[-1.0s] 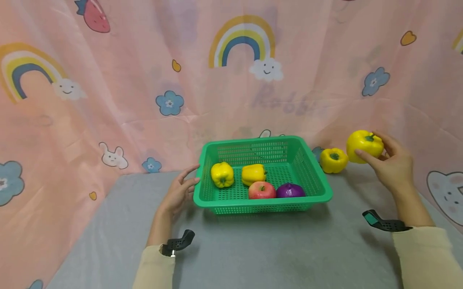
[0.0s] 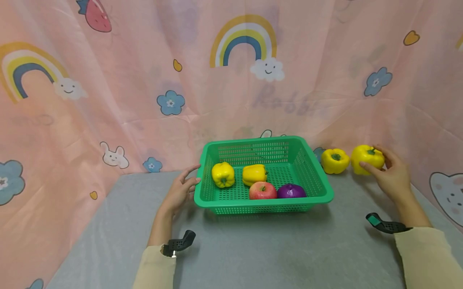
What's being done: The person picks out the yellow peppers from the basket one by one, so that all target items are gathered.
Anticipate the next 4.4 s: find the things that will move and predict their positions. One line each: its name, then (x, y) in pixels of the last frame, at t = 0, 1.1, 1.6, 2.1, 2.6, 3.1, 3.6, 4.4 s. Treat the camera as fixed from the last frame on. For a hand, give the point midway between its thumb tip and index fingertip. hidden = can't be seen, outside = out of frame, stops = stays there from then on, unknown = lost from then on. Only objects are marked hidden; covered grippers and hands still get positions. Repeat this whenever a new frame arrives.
right hand: (373, 153) (370, 157) (371, 154) (369, 148) (366, 150) (364, 150) (371, 146) (368, 139)

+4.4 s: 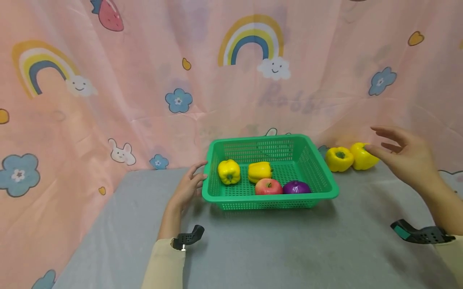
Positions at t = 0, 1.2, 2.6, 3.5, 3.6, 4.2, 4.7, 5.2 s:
right hand: (373, 137) (307, 145) (269, 152) (265, 162) (265, 162) (266, 165) stops

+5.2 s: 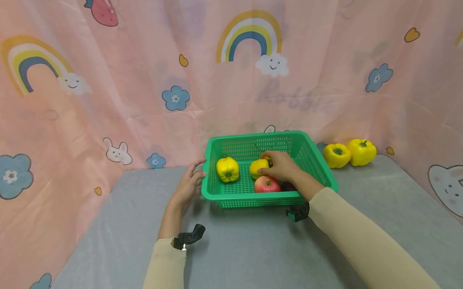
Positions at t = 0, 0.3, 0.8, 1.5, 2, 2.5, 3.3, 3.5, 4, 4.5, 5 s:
yellow bell pepper: (260, 169) (259, 169) (261, 168) (262, 168) (268, 165) (270, 165) (269, 165) (268, 164) (265, 164) stops

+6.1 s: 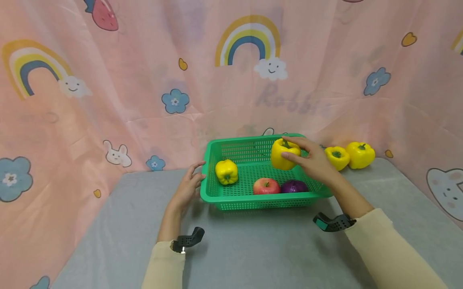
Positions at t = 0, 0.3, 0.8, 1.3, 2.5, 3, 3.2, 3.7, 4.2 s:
yellow bell pepper: (285, 154) (299, 158) (316, 155) (332, 150) (350, 148) (348, 153) (347, 155) (342, 163) (341, 169)
right hand: (288, 146) (303, 151) (322, 147) (337, 144) (355, 141) (350, 146) (350, 150) (348, 158) (345, 162)

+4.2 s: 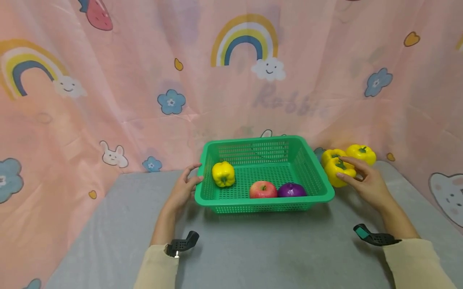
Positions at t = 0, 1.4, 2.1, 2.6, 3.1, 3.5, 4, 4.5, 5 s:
right hand: (344, 165) (339, 171) (342, 163) (340, 154) (322, 156) (291, 162) (261, 160) (240, 164) (231, 167)

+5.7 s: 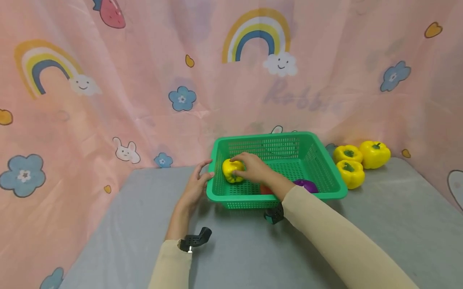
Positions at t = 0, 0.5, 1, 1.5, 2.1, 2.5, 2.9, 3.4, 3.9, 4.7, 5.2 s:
yellow bell pepper: (233, 171) (233, 171) (233, 173) (231, 175) (232, 174) (231, 174) (231, 174) (233, 173) (233, 166) (257, 163) (283, 169)
right hand: (238, 167) (238, 169) (238, 166) (238, 163) (234, 163) (236, 170) (235, 165) (234, 166) (236, 160) (264, 155) (293, 162)

